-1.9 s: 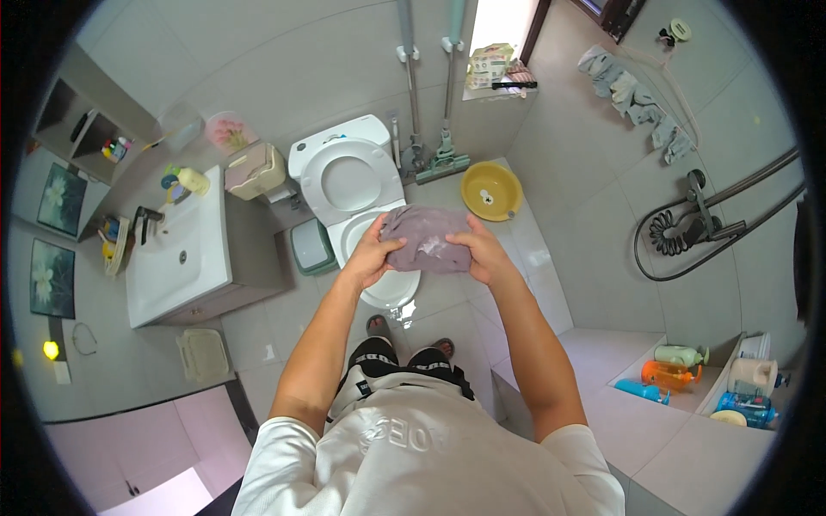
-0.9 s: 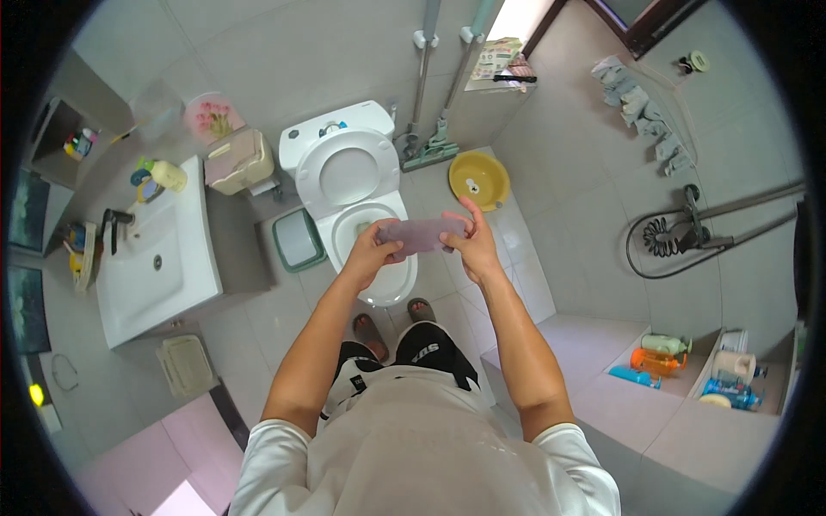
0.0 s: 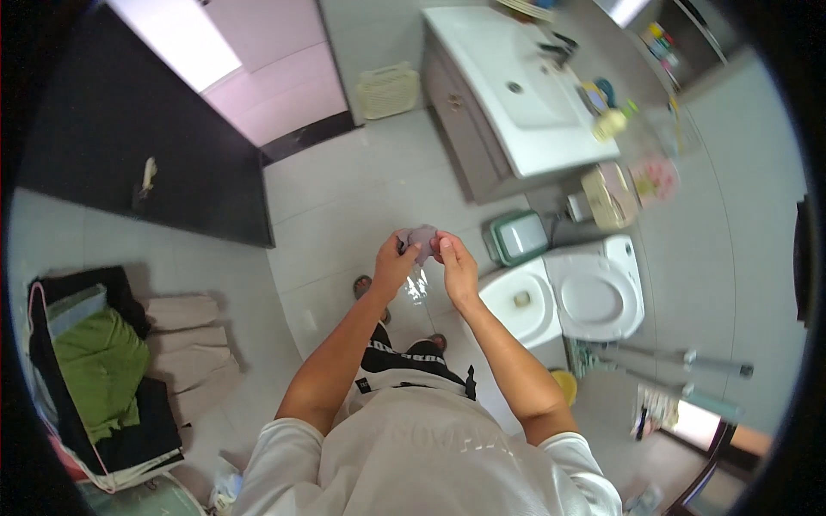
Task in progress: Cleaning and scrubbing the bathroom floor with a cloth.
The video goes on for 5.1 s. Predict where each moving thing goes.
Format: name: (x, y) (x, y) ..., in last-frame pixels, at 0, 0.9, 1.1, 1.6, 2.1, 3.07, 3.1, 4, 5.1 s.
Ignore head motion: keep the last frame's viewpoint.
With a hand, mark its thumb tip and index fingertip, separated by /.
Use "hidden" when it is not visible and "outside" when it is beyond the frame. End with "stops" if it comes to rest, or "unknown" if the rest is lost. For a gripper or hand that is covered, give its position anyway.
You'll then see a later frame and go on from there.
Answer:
purple cleaning cloth: (419, 241) (304, 30) outside outside outside outside outside outside outside
left hand: (419, 243)/(414, 232) (306, 32)/(305, 30) outside outside outside outside outside outside outside
right hand: (445, 238)/(435, 233) (314, 28)/(318, 23) outside outside outside outside outside outside outside

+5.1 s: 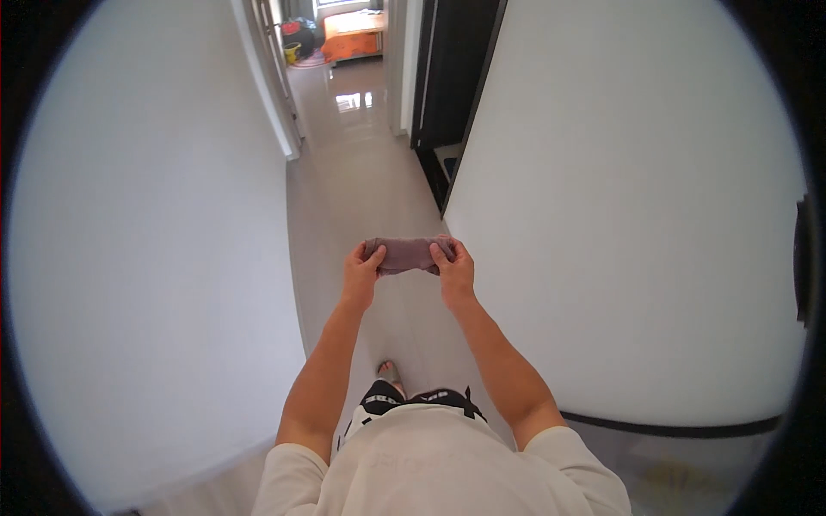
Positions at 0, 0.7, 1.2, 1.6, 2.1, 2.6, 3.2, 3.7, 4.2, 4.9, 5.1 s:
purple cleaning cloth: (408, 254) (404, 111) (435, 79) (470, 76) (516, 83) (561, 112) (597, 130) (593, 134) (584, 146) (596, 148) (604, 152)
left hand: (382, 244)/(382, 240) (387, 103)/(387, 103) (426, 71)/(428, 70) (461, 69)/(464, 67) (511, 75)/(516, 77) (562, 105)/(569, 107) (603, 123)/(612, 129) (600, 133)/(608, 140) (590, 143)/(598, 150) (597, 140)/(606, 152) (600, 142)/(611, 153)
right hand: (431, 243)/(437, 233) (422, 109)/(426, 103) (449, 80)/(456, 78) (477, 81)/(491, 79) (521, 90)/(536, 90) (560, 116)/(577, 122) (591, 135)/(600, 138) (598, 125)/(602, 134) (583, 140)/(588, 156) (601, 152)/(604, 158) (609, 158)/(612, 163)

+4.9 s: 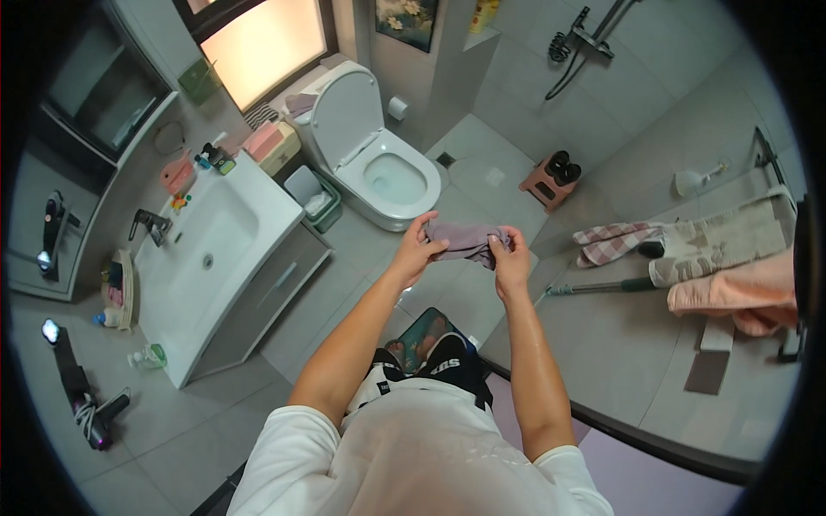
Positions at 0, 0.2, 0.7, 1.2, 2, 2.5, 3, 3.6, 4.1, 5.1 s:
purple cleaning cloth: (465, 243) (443, 219) (431, 176) (487, 131) (559, 94) (570, 70) (566, 66) (568, 66) (552, 57) (534, 47)
black handheld sprayer with coiled hose: (581, 18) (581, 18) (581, 18) (581, 18) (581, 18) (581, 18) (581, 18) (581, 18) (581, 18) outside
left hand: (447, 243)/(438, 214) (429, 232)/(414, 199) (414, 180)/(412, 174) (485, 122)/(479, 112) (554, 85)/(553, 80) (565, 64)/(565, 60) (561, 62)/(562, 57) (564, 61)/(564, 57) (548, 54)/(548, 49) (530, 45)/(529, 40)
right hand: (491, 235)/(497, 227) (468, 210)/(472, 203) (451, 153)/(452, 159) (501, 127)/(505, 131) (579, 90)/(569, 94) (600, 71)/(593, 75) (610, 70)/(604, 70) (607, 70)/(609, 72) (568, 41)/(563, 48) outside

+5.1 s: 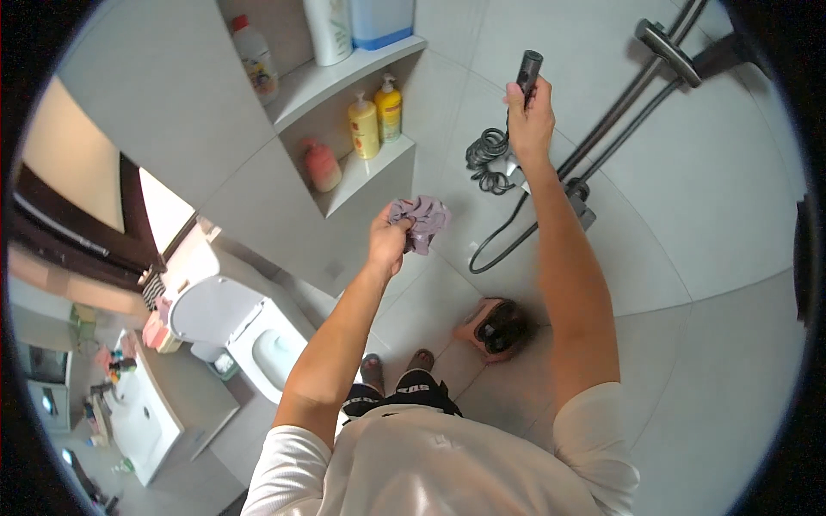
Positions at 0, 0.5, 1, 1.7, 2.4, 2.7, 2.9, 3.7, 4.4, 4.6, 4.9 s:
purple cleaning cloth: (421, 221) (319, 351) (282, 404) (269, 417) (256, 430) (262, 441) (261, 449) (254, 471) (261, 480) stops
black handheld sprayer with coiled hose: (527, 80) (334, 335) (300, 395) (283, 412) (279, 447) (299, 458) (298, 465) (317, 496) (336, 508) (318, 504) (317, 501)
left hand: (412, 220)/(415, 205) (314, 348)/(314, 335) (276, 404)/(272, 392) (263, 417)/(260, 407) (252, 429)/(253, 419) (257, 440)/(257, 429) (254, 447)/(254, 436) (248, 468)/(248, 458) (255, 479)/(255, 468) stops
right hand: (508, 93)/(523, 89) (334, 337)/(345, 336) (297, 385)/(305, 395) (280, 400)/(281, 412) (282, 436)/(280, 446) (303, 447)/(300, 457) (302, 453)/(300, 462) (318, 486)/(316, 493) (336, 497)/(332, 503) (319, 496)/(318, 503) (315, 490)/(315, 497)

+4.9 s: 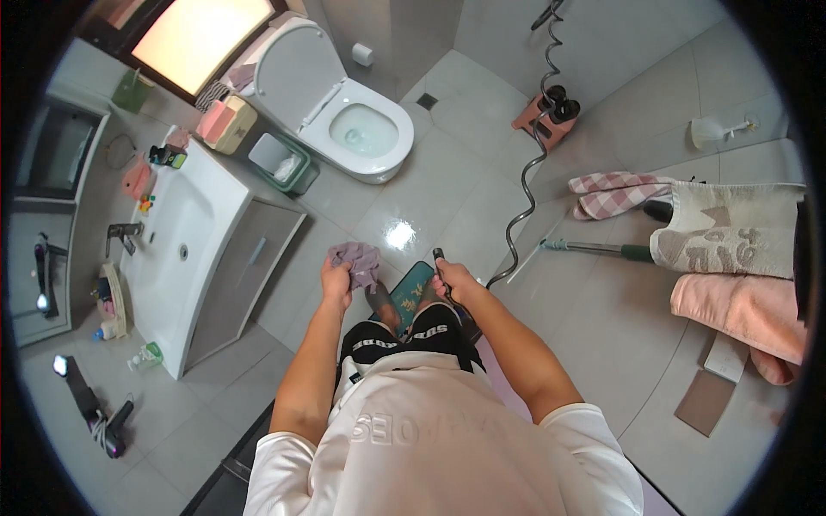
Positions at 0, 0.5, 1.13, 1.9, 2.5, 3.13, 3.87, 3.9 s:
purple cleaning cloth: (357, 263) (335, 278) (330, 298) (343, 281) (342, 264) (319, 215) (316, 198) (315, 200)
black handheld sprayer with coiled hose: (441, 266) (413, 262) (411, 294) (417, 255) (402, 239) (341, 196) (378, 168) (371, 172)
left hand: (351, 262)/(347, 246) (329, 277)/(321, 264) (323, 298)/(316, 286) (337, 282)/(330, 268) (335, 263)/(328, 249) (314, 213)/(310, 199) (312, 195)/(305, 182) (312, 197)/(305, 184)
right hand: (433, 257)/(435, 270) (409, 255)/(413, 268) (407, 287)/(413, 298) (410, 247)/(412, 260) (398, 229)/(401, 244) (344, 187)/(343, 203) (372, 157)/(370, 171) (368, 161)/(367, 175)

